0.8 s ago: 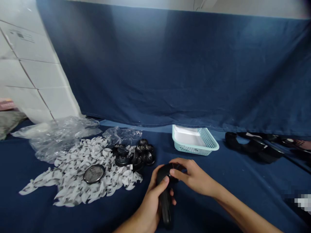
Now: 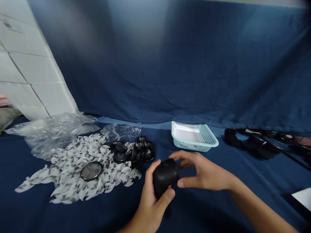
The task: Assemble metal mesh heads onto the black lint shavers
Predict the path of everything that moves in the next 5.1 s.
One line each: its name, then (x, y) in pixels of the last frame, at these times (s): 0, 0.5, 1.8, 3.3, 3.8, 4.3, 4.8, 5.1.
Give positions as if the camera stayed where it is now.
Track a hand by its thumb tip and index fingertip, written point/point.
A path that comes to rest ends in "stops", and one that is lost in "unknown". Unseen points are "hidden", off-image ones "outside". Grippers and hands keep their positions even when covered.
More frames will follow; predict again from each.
black lint shaver: (165, 179) (167, 180) (164, 176) (173, 186) (173, 184) (174, 187) (173, 201) (167, 194)
left hand: (169, 187)/(158, 163) (173, 190)/(163, 166) (173, 186)/(159, 163) (158, 171)/(171, 171) (160, 169)/(173, 173) (161, 170)/(173, 171) (161, 172)/(174, 176) (158, 167)/(172, 175)
right hand: (179, 189)/(169, 160) (183, 188)/(170, 162) (172, 175)/(167, 154) (174, 171)/(167, 156) (173, 167)/(167, 149) (169, 170)/(163, 155) (172, 177)/(164, 157) (169, 186)/(171, 151)

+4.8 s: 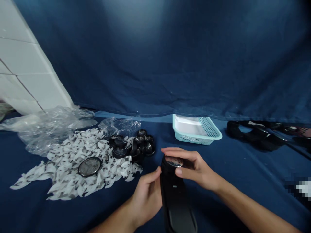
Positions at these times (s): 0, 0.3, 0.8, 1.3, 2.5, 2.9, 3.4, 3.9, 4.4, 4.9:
black lint shaver: (176, 197) (169, 190) (177, 168) (173, 165) (171, 169) (175, 173) (167, 162) (168, 161) (168, 159) (168, 158)
left hand: (162, 167)/(176, 170) (159, 162)/(174, 169) (161, 165)/(188, 181) (165, 186)/(177, 177) (176, 179)/(171, 174) (171, 170)/(169, 178) (164, 164)/(165, 163) (164, 164)/(164, 162) (168, 171)/(165, 159) (168, 175)/(164, 156)
right hand: (175, 173)/(166, 152) (171, 182)/(173, 145) (182, 168)/(191, 138) (189, 166)/(193, 135) (183, 164)/(171, 140) (176, 167)/(168, 149) (176, 152)/(172, 154) (174, 161)/(172, 155) (175, 158)/(172, 153) (175, 159)/(172, 153)

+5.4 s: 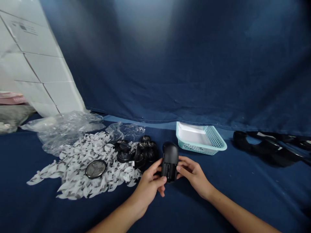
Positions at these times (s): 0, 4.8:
black lint shaver: (170, 162) (177, 177)
left hand: (167, 178)/(164, 159) (156, 176)/(159, 158)
right hand: (177, 167)/(174, 159) (177, 184)/(180, 165)

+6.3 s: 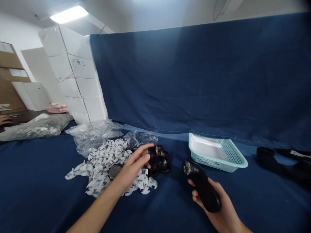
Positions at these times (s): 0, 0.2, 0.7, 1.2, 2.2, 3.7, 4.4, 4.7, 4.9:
black lint shaver: (203, 186) (203, 187) (197, 193) (194, 196) (190, 202) (198, 211) (198, 210) stops
round metal mesh head with black rim: (152, 156) (165, 172) (165, 172) (166, 177) (171, 184) (165, 177) stops
left hand: (150, 155)/(154, 146) (165, 177)/(169, 160) (165, 178)/(173, 166) (171, 189)/(173, 168) (176, 201)/(176, 174) (171, 187)/(171, 170) stops
right hand: (209, 177)/(196, 179) (209, 177)/(194, 179) (203, 187)/(193, 172) (200, 187)/(188, 183) (196, 214)/(187, 184) (197, 191)/(181, 200) (199, 193)/(183, 201) (197, 194)/(181, 200) (198, 192)/(182, 199)

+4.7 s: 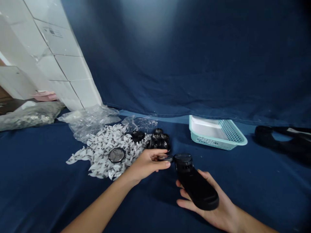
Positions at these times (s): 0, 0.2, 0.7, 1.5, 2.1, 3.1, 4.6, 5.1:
black lint shaver: (196, 184) (197, 183) (194, 181) (189, 180) (190, 178) (188, 179) (188, 178) (188, 182)
round metal mesh head with black rim: (165, 159) (165, 157) (166, 158) (165, 158) (167, 157) (167, 157) (175, 164) (177, 167)
left hand: (170, 165)/(169, 151) (170, 165)/(170, 152) (172, 167)/(169, 157) (171, 163)/(168, 156) (168, 162)/(170, 154) (165, 160)/(170, 152) (174, 168)/(178, 156) (175, 172)/(180, 159)

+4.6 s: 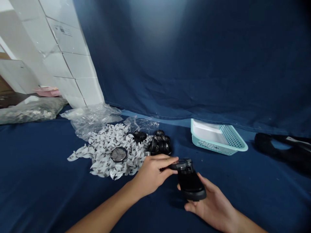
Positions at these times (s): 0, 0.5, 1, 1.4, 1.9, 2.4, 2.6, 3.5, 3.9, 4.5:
black lint shaver: (190, 181) (190, 185) (183, 194) (178, 204) (174, 209) (183, 203) (188, 203) (185, 211) stops
round metal mesh head with black rim: (178, 166) (181, 169) (184, 171) (188, 175) (188, 172) (169, 149) (170, 154) (165, 164) (167, 166) (171, 165)
left hand: (177, 170)/(181, 159) (178, 174)/(184, 162) (181, 176)/(185, 163) (184, 180)/(189, 168) (186, 180)/(187, 166) (171, 157)/(170, 145) (171, 155)/(170, 155) (169, 153)/(169, 159) (169, 155)/(169, 162) (172, 159)/(178, 156)
right hand: (194, 175)/(181, 178) (193, 176)/(180, 178) (191, 181)/(178, 179) (187, 189)/(178, 179) (184, 200)/(179, 177) (194, 204)/(178, 178) (198, 203)/(180, 183) (202, 222)/(176, 189) (200, 220)/(175, 187) (200, 219)/(175, 188)

